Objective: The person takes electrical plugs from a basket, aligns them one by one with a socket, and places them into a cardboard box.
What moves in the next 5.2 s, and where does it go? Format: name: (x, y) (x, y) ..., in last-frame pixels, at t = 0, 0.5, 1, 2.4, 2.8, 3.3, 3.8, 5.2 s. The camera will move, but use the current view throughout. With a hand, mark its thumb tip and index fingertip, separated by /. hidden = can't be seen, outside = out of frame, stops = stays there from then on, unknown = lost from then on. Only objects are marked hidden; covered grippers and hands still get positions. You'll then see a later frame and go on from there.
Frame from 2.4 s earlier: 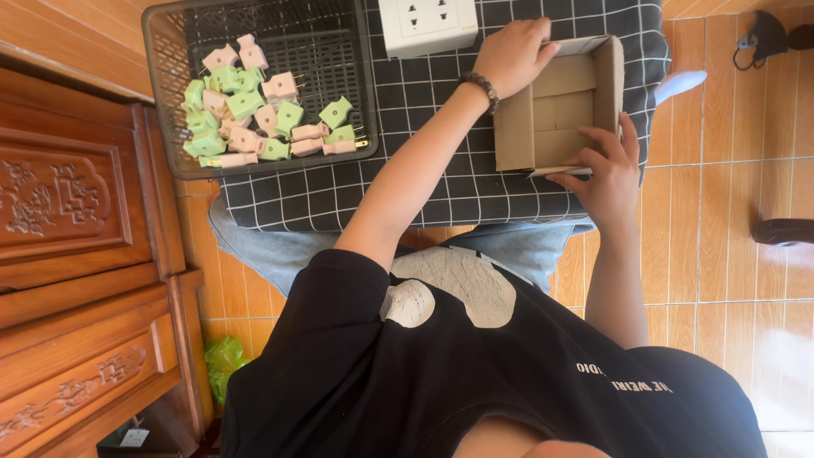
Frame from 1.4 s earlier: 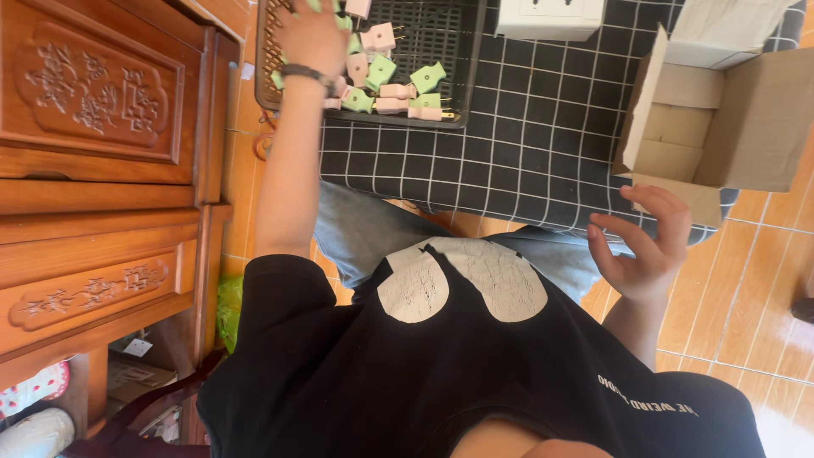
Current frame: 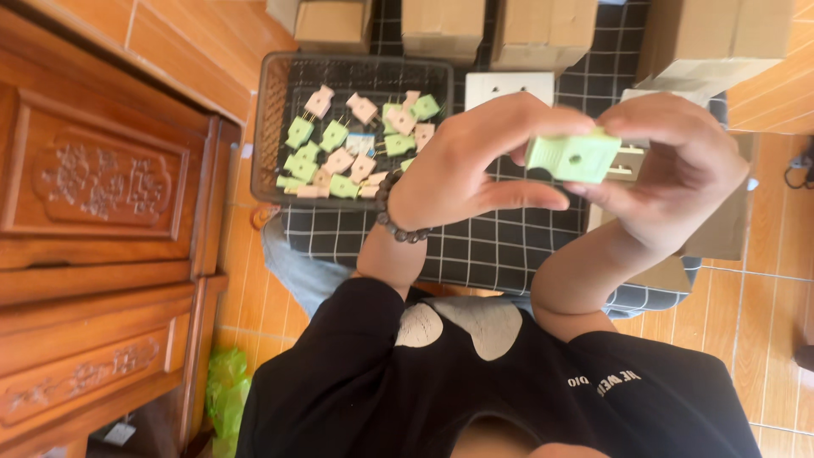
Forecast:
green plug: (575, 156) (579, 139) (578, 147) (578, 136) (575, 135) (578, 135) (576, 132) (554, 122)
left hand: (561, 191)/(572, 131) (555, 138)/(573, 91) (554, 158)/(566, 111) (548, 145)/(549, 101) (548, 142)/(552, 99) (561, 160)/(575, 100) (565, 162)/(571, 90) (547, 122)/(548, 98)
right hand: (566, 185)/(601, 130) (561, 177)/(607, 129) (562, 187)/(606, 129) (569, 173)/(618, 126) (563, 177)/(616, 125) (577, 169)/(617, 109) (565, 166)/(579, 106) (562, 162)/(584, 146)

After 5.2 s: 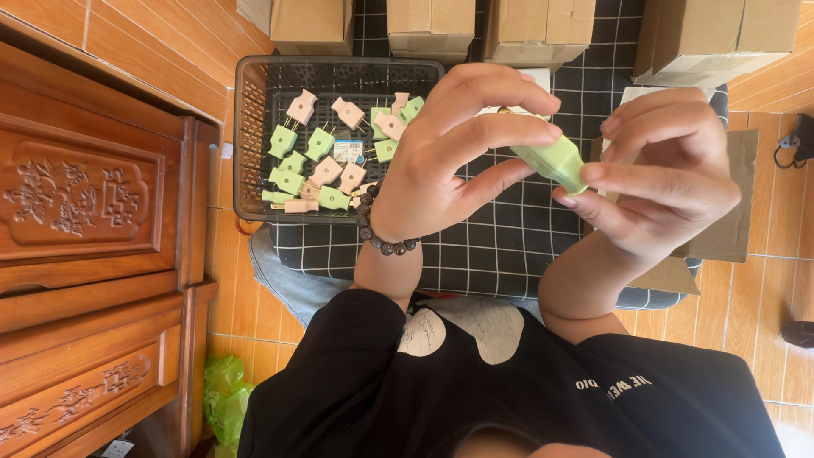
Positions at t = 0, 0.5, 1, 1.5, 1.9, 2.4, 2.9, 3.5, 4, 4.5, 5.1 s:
green plug: (552, 156) (569, 157) (569, 149) (554, 152) (579, 142) (586, 162) (578, 163) (570, 158) (574, 148) (568, 147) (572, 164)
left hand: (545, 158)/(547, 138) (543, 185)/(542, 143) (555, 168)/(571, 142) (568, 194)/(548, 122) (552, 171)/(547, 124) (554, 206)/(546, 139) (564, 169)/(562, 125) (538, 163)/(541, 133) (545, 172)/(542, 145) (547, 151)/(558, 113) (557, 181)/(576, 144)
right hand: (561, 194)/(584, 178) (594, 174)/(602, 133) (589, 135)/(575, 91) (583, 150)/(547, 144) (587, 174)/(610, 109) (602, 189)/(616, 140) (567, 213)/(592, 162) (593, 190)/(604, 164) (588, 179)/(626, 144) (579, 174)/(633, 143) (560, 147)/(588, 109)

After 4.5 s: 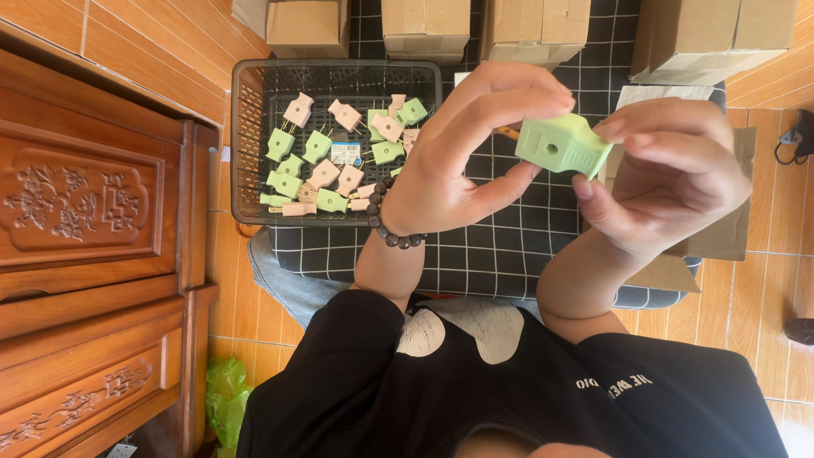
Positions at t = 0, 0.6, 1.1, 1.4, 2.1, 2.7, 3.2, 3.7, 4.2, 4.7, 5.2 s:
white double socket: (499, 94) (499, 94) (499, 94) (499, 94) (499, 94) (499, 94) (502, 94) (507, 91) (505, 123) stops
green plug: (561, 146) (563, 163) (581, 153) (575, 150) (585, 161) (542, 100) (481, 91) (489, 98) (497, 105) (505, 112) (513, 113)
left hand: (540, 151)/(550, 113) (551, 180)/(567, 144) (559, 184)/(562, 127) (544, 167)/(560, 139) (564, 169)/(582, 125) (536, 121)/(533, 68) (482, 106)/(479, 72) (501, 113)/(498, 75) (479, 136)/(480, 115) (495, 135)/(501, 104) (497, 107)/(514, 114)
right hand: (573, 173)/(626, 142) (554, 146)/(581, 108) (588, 158)/(625, 131) (589, 154)/(602, 165) (586, 152)/(579, 115) (506, 119)/(529, 81) (479, 133)/(515, 85) (491, 135)/(523, 89) (487, 152)/(530, 106) stops

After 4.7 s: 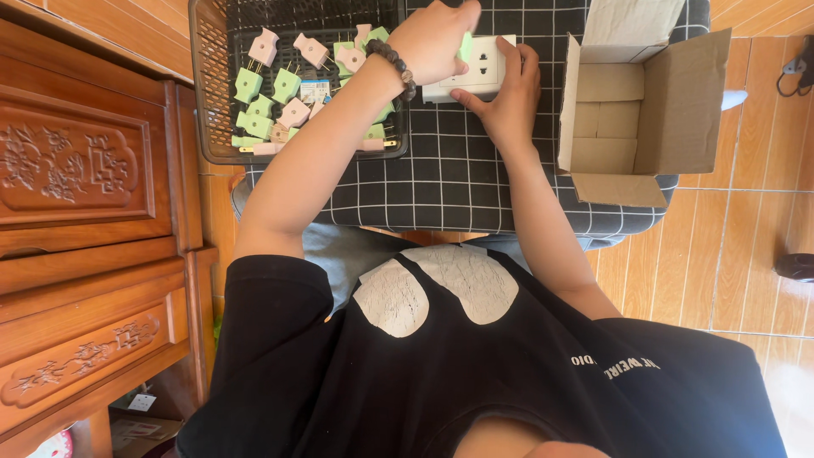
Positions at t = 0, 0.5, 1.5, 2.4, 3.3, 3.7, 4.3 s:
green plug: (466, 48) (471, 46) (484, 41) (608, 92) (579, 85) stops
green plug: (354, 94) (354, 94) (354, 94) (354, 94) (354, 94) (354, 94) (376, 56)
pink plug: (352, 59) (352, 59) (352, 59) (352, 59) (351, 69) (314, 38) (302, 53)
left hand: (461, 76)/(465, 42) (464, 47)/(481, 53) (490, 64)/(491, 40) (435, 196)/(441, 169) (337, 92)/(345, 71) (322, 69)/(297, 41) (372, 83)/(377, 42)
right hand: (450, 94)/(496, 47) (452, 93)/(495, 49) (463, 91)/(496, 55) (607, 97)/(612, 99) (514, 132)/(521, 141) (438, 200)/(445, 207) (431, 149)/(441, 152)

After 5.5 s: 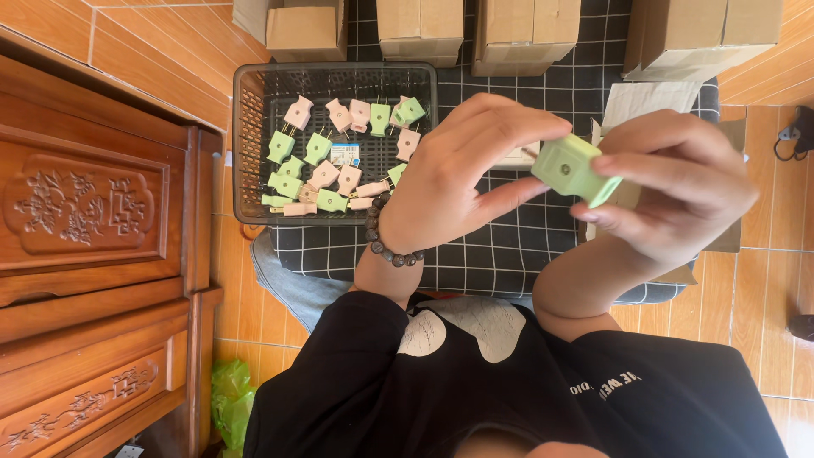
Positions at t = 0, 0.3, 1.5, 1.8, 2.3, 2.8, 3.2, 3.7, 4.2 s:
green plug: (575, 169) (575, 165) (406, 160) (376, 159) stops
pink plug: (360, 114) (360, 114) (426, 98) (563, 177) (559, 161) (578, 190) (573, 176) (564, 168) (559, 149)
left hand: (550, 179)/(554, 136) (548, 171)/(552, 137) (418, 125)/(427, 97) (534, 193)/(552, 145) (532, 161)/(542, 129) (533, 226)/(539, 173) (536, 188)/(550, 144) (540, 160)/(551, 133) (552, 184)/(564, 112)
right hand: (573, 210)/(597, 164) (582, 198)/(600, 150) (560, 158)/(577, 109) (568, 197)/(592, 142) (547, 193)/(594, 154) (586, 236)/(601, 160) (563, 217)/(601, 149) (550, 207)/(587, 158) (571, 186)/(598, 110)

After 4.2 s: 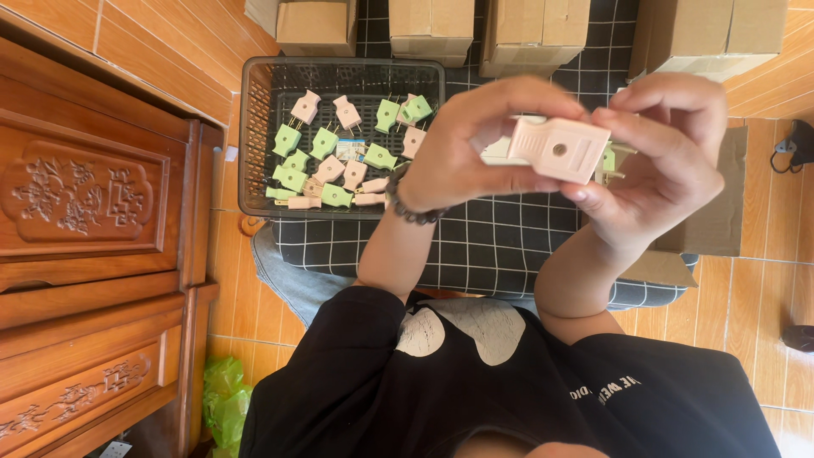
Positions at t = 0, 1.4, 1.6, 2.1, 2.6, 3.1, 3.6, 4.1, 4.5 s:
pink plug: (560, 149) (545, 166) (548, 162) (559, 172) (550, 159) (547, 150) (553, 173) (547, 153) (535, 151)
left hand: (552, 183)/(565, 114) (538, 196)/(530, 157) (544, 207)/(536, 137) (567, 181)/(572, 136) (526, 169)/(526, 152) (534, 178)/(529, 117) (551, 176)/(549, 147) (548, 179)/(546, 123) (552, 183)/(538, 112)
right hand: (570, 186)/(598, 113) (578, 194)/(574, 159) (573, 187)/(585, 144) (539, 208)/(566, 172) (571, 196)/(576, 179) (564, 177)/(589, 157) (544, 165)/(542, 131) (553, 162)/(573, 94) (562, 187)/(597, 123)

